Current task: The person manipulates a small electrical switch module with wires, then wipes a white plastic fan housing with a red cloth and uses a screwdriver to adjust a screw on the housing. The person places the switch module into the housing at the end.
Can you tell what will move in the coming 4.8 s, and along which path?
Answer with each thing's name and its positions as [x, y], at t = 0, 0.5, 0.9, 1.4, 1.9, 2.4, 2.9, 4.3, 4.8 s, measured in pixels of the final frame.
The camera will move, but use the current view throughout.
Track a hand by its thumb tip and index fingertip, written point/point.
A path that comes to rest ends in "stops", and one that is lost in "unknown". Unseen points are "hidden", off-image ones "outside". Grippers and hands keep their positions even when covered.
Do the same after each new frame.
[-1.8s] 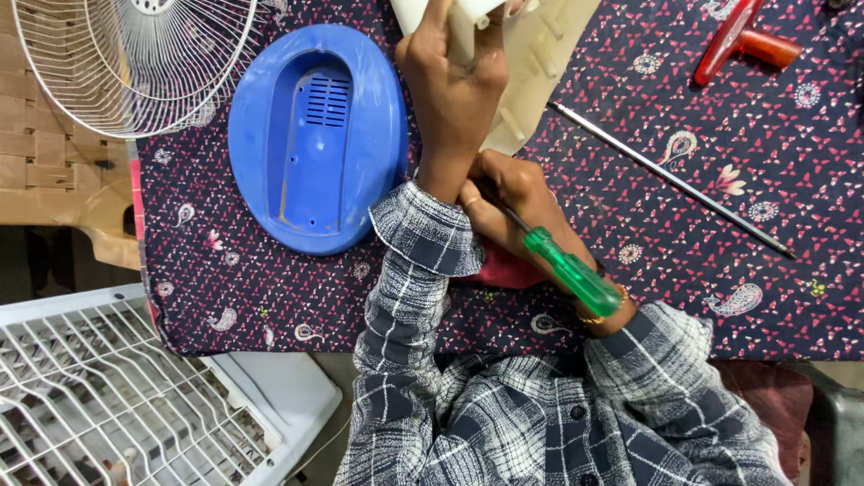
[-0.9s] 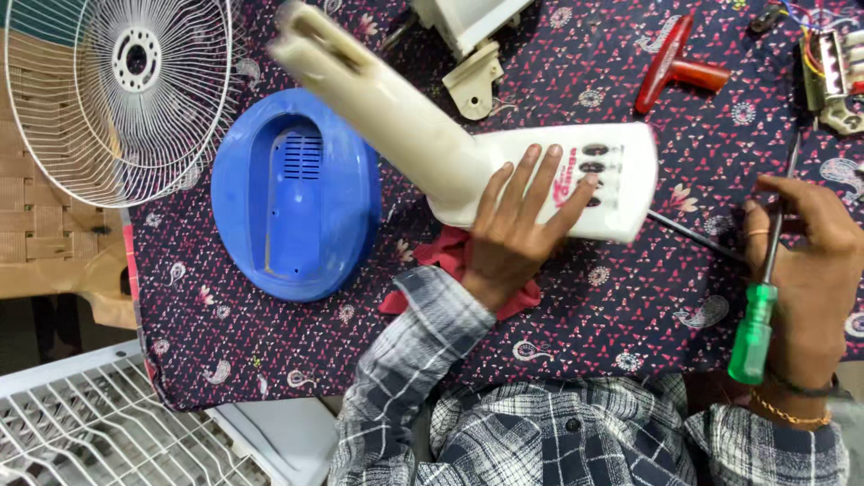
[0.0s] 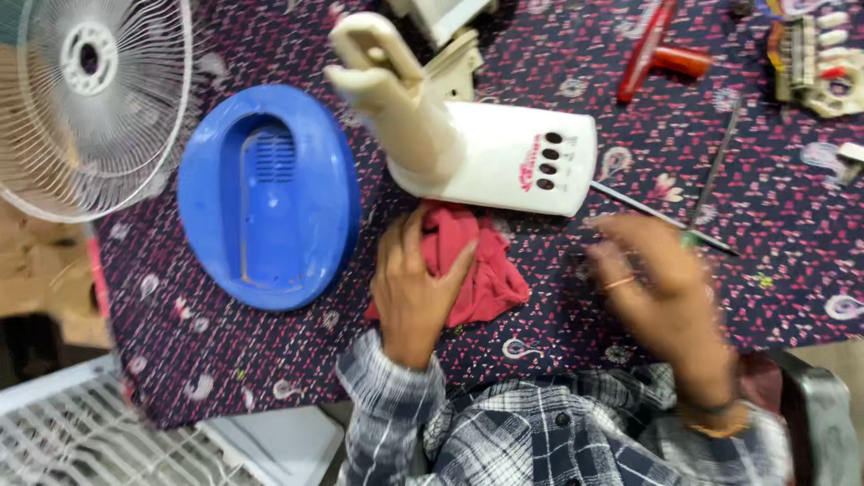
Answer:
white plastic fan housing: [452, 149] [452, 149] [424, 144] [417, 143] [423, 136] [455, 168] [464, 144] [276, 123] [377, 160]
red cloth: [470, 267] [591, 270] [473, 168] [521, 198] [556, 256] [745, 206] [500, 209] [627, 102] [684, 122]
left hand: [459, 242]/[432, 221] [445, 244]/[402, 211] [435, 116]/[350, 83] [436, 127]/[335, 100] [431, 139]/[371, 104] [441, 134]/[433, 114] [439, 131]/[431, 116] [309, 122]/[232, 124] [320, 145]/[277, 100]
right hand: [599, 251]/[604, 217] [588, 269]/[601, 193] [466, 213]/[470, 154] [459, 155]/[458, 105] [537, 295]/[576, 219] [713, 184]/[724, 177] [521, 225]/[527, 210] [625, 162]/[629, 146] [761, 215]/[786, 199]

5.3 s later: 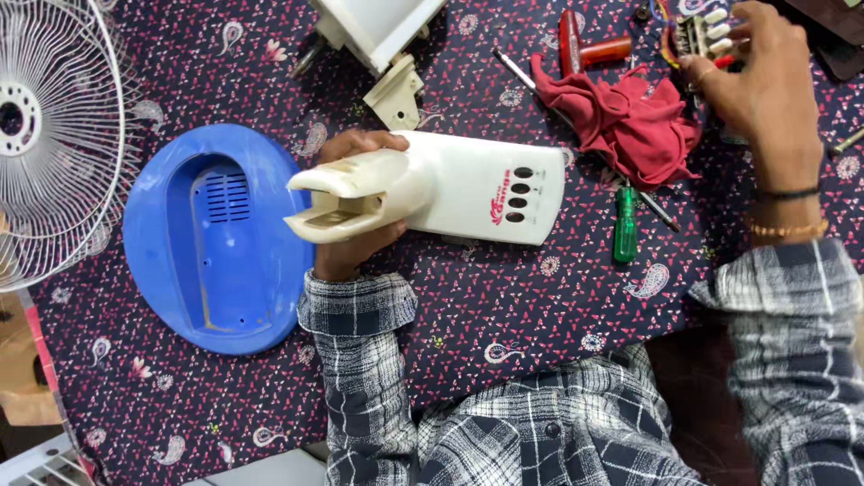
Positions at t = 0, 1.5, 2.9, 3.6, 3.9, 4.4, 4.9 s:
white plastic fan housing: [425, 186] [427, 236] [473, 220] [481, 202] [488, 202] [484, 200] [476, 199]
push-button switch module with wires: [702, 38] [703, 198] [737, 196] [736, 149] [740, 120] [653, 135] [654, 127]
left hand: [412, 221]/[369, 144] [391, 172]/[339, 139] [377, 236]/[370, 179] [457, 257]/[454, 162] [458, 249]/[450, 158] [453, 252]/[450, 158] [449, 248]/[444, 157]
right hand: [706, 70]/[737, 32] [617, 164]/[627, 129] [668, 158]/[707, 127] [713, 162]/[756, 134] [708, 169]/[750, 117] [667, 163]/[668, 121] [678, 206]/[679, 106]

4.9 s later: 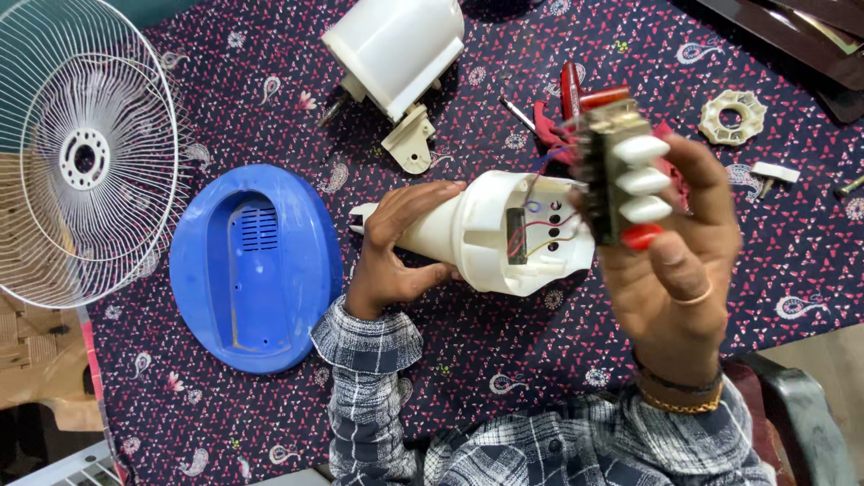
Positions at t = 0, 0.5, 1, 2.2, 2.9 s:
white plastic fan housing: [483, 229] [480, 224] [488, 225] [480, 211] [508, 232]
push-button switch module with wires: [621, 175] [588, 187] [595, 219] [549, 200] [595, 206]
left hand: [457, 274]/[454, 190] [456, 266]/[456, 184] [461, 266]/[454, 183] [477, 258]/[466, 171] [492, 265]/[474, 191]
right hand: [660, 245]/[665, 153] [636, 217]/[605, 152] [576, 248]/[605, 206] [553, 238]/[576, 175] [587, 226]/[609, 178]

